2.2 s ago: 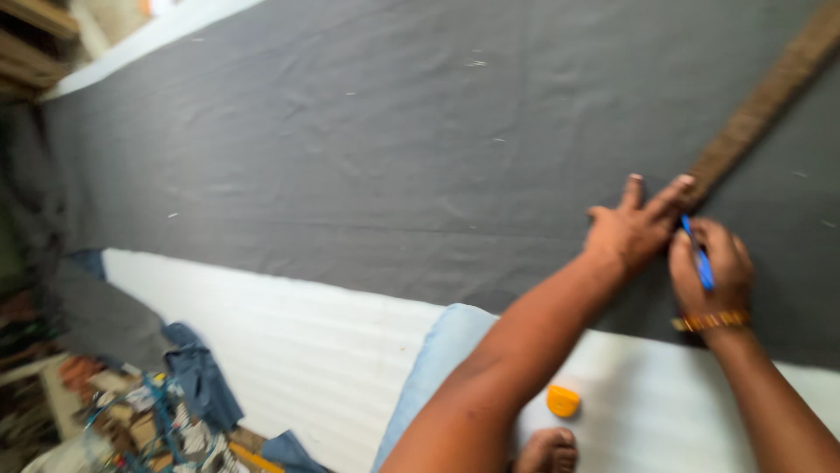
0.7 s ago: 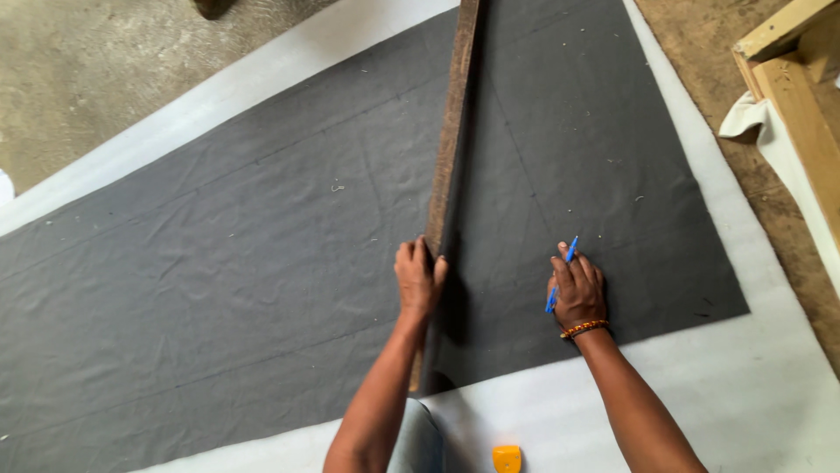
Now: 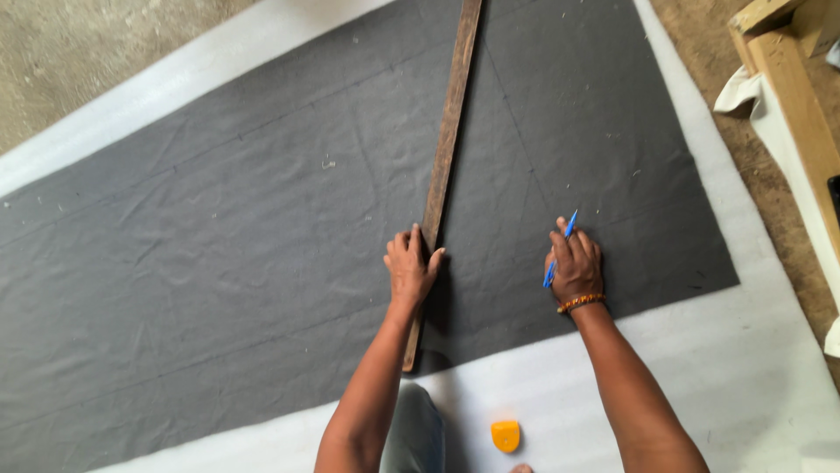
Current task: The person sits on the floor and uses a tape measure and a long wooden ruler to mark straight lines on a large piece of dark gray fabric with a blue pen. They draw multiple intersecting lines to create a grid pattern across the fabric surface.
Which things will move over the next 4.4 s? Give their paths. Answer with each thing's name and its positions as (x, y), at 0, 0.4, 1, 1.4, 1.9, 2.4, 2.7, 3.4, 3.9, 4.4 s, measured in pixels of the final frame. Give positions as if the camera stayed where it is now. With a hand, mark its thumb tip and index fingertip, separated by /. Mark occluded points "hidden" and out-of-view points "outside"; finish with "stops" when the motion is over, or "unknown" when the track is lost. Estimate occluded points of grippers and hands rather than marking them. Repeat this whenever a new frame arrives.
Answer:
long wooden ruler: (442, 164) (438, 182) (427, 188) stops
blue pen: (560, 250) (573, 264) outside outside outside outside outside stops
left hand: (442, 250)/(414, 221) (429, 343)/(402, 322) (414, 335)/(394, 316) (422, 336)/(402, 315) (426, 338)/(405, 313) (426, 336)/(405, 313) (426, 337)/(404, 313) (424, 342)/(405, 314) stops
right hand: (552, 241)/(551, 227) (565, 262)/(562, 250) outside outside outside outside outside stops

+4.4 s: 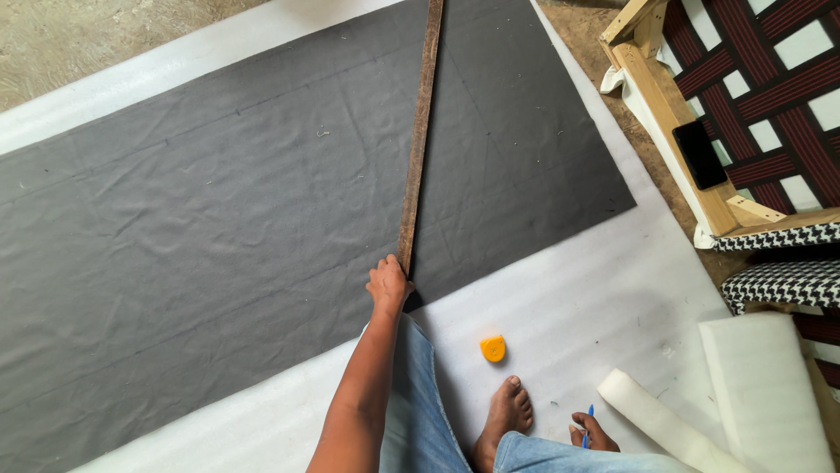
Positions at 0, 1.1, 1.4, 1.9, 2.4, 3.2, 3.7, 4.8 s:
long wooden ruler: (420, 137) (427, 131) (433, 122) (424, 117) (419, 131) (413, 128) (420, 129) (427, 131)
blue pen: (587, 426) (588, 427) (593, 423) (592, 416) (664, 341) (447, 270) stops
left hand: (412, 286)/(395, 261) (418, 264)/(410, 248) (426, 254)/(421, 242) (418, 259)/(410, 247) (263, 338)/(230, 350) (256, 380)/(219, 408) stops
right hand: (565, 420)/(572, 406) (563, 408)/(570, 396) (557, 398)/(562, 386) (577, 379)/(581, 370) (628, 333)/(635, 326) (418, 263)/(442, 262) stops

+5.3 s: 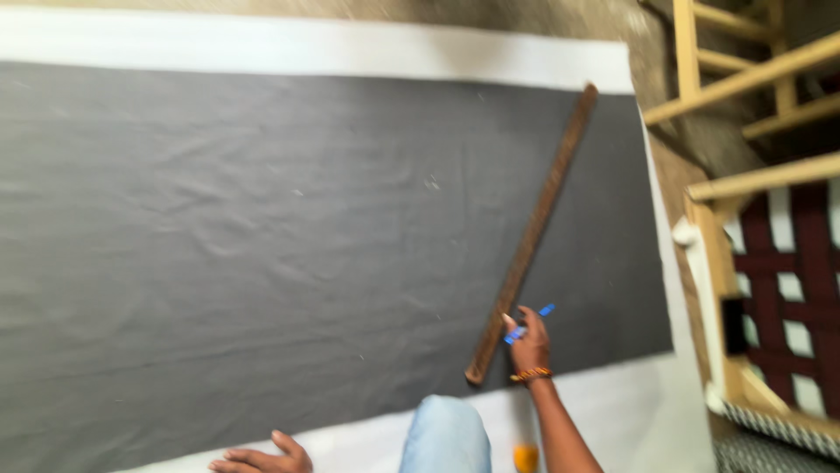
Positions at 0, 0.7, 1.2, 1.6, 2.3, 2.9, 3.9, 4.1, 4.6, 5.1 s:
long wooden ruler: (535, 230) (536, 218) (538, 222) (548, 206) (550, 195) (545, 210) (543, 214) (541, 216) (550, 205) (549, 203)
blue pen: (529, 325) (520, 265) (519, 272) (523, 275) (563, 214) (498, 291) (560, 158) (574, 122) (551, 170) (486, 320)
right hand: (507, 317)/(521, 304) (499, 275)/(507, 237) (506, 276)/(510, 248) (507, 287)/(513, 254) (553, 215)/(552, 212) (499, 295)/(491, 296) (559, 160)/(555, 160) (574, 123)/(571, 123) (548, 174)/(551, 168) (494, 318)/(493, 312)

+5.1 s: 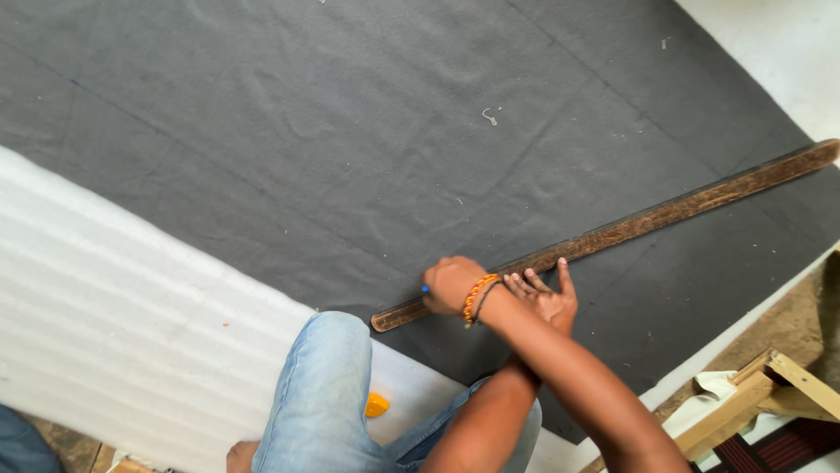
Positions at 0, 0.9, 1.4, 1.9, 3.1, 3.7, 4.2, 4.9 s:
long wooden ruler: (604, 238) (579, 239) (589, 227) (612, 239) (561, 249) (560, 246) (563, 244) (567, 225)
blue pen: (427, 289) (764, 160) hidden hidden (567, 397) (565, 396) (566, 394) (572, 402)
left hand: (554, 288)/(561, 246) (538, 293)/(547, 251) (537, 271)/(543, 231) (529, 241)/(541, 220) (569, 217)/(591, 215) (576, 220)/(600, 218) (584, 220)/(609, 217) (574, 214)/(582, 158)
right hand: (434, 294)/(441, 287) (752, 150)/(753, 149) unknown

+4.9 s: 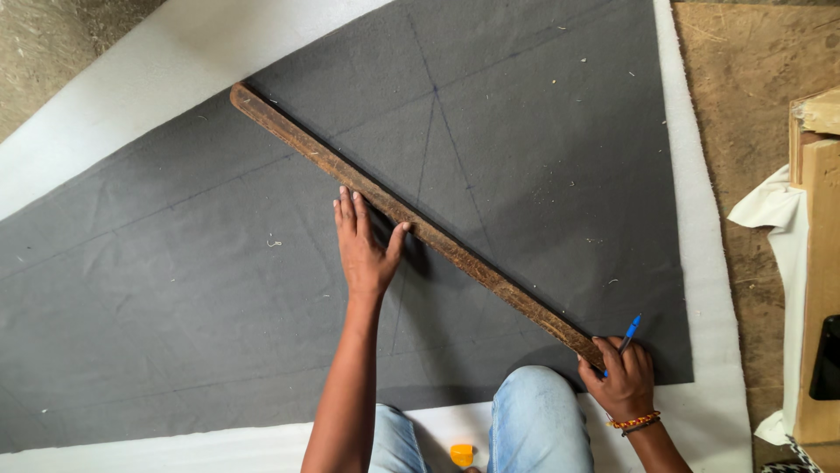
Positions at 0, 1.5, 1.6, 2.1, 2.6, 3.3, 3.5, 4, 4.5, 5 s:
long wooden ruler: (420, 227) (437, 221) (437, 221) (437, 221) (440, 226) (424, 215) (414, 210) (414, 209) (422, 214) (416, 207)
blue pen: (621, 347) (628, 327) (628, 326) (627, 326) (568, 237) (350, 138) (392, 165) (519, 264) (353, 141) (526, 273)
left hand: (404, 223)/(354, 193) (436, 211)/(361, 175) (436, 211)/(361, 174) (438, 213)/(363, 173) (443, 226)/(362, 173) stops
right hand: (584, 355)/(598, 338) (568, 327)/(593, 305) (570, 326)/(593, 306) (565, 326)/(587, 309) (553, 255)/(548, 221) (342, 139)/(336, 127) (390, 169)/(385, 161) (506, 258)/(504, 254) (347, 144)/(339, 133) (515, 272)/(507, 260)

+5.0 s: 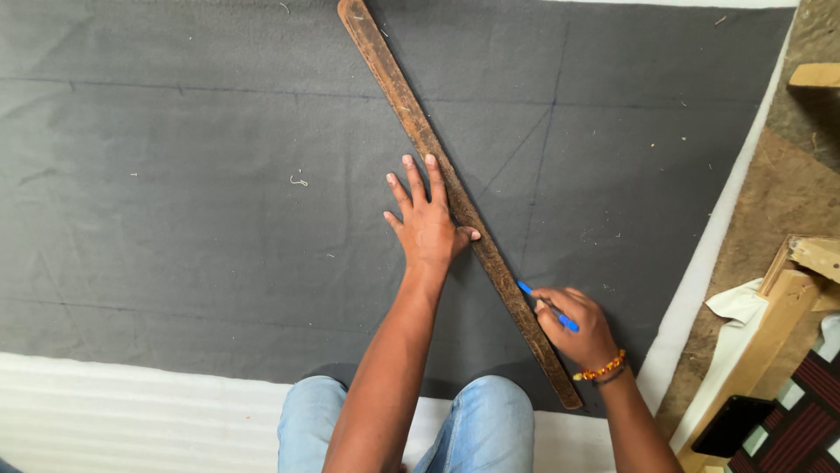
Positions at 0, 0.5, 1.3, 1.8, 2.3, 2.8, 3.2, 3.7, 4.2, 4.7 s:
long wooden ruler: (463, 208) (461, 202) (464, 251) (457, 344) (383, 235) (363, 202) (327, 176) (306, 180) (321, 196) (339, 216)
blue pen: (547, 306) (580, 350) (610, 386) (620, 359) (529, 340) (565, 334) (592, 332) (593, 334) (588, 335) (471, 377)
left hand: (479, 237)/(427, 155) (479, 236)/(426, 152) (445, 251)/(462, 233) (385, 348)/(397, 323) (331, 215)/(348, 192) (379, 202)/(317, 172) (409, 239)/(343, 207) (377, 257)/(339, 221) (383, 243)/(333, 214) (388, 240)/(333, 208)
right hand: (538, 301)/(533, 288) (547, 344)/(569, 330) (576, 377)/(598, 367) (597, 367)/(603, 350) (501, 356)/(517, 339) (532, 327)/(546, 319) (572, 324)/(581, 314) (571, 328)/(579, 319) (560, 331)/(568, 326) (450, 380)/(457, 380)

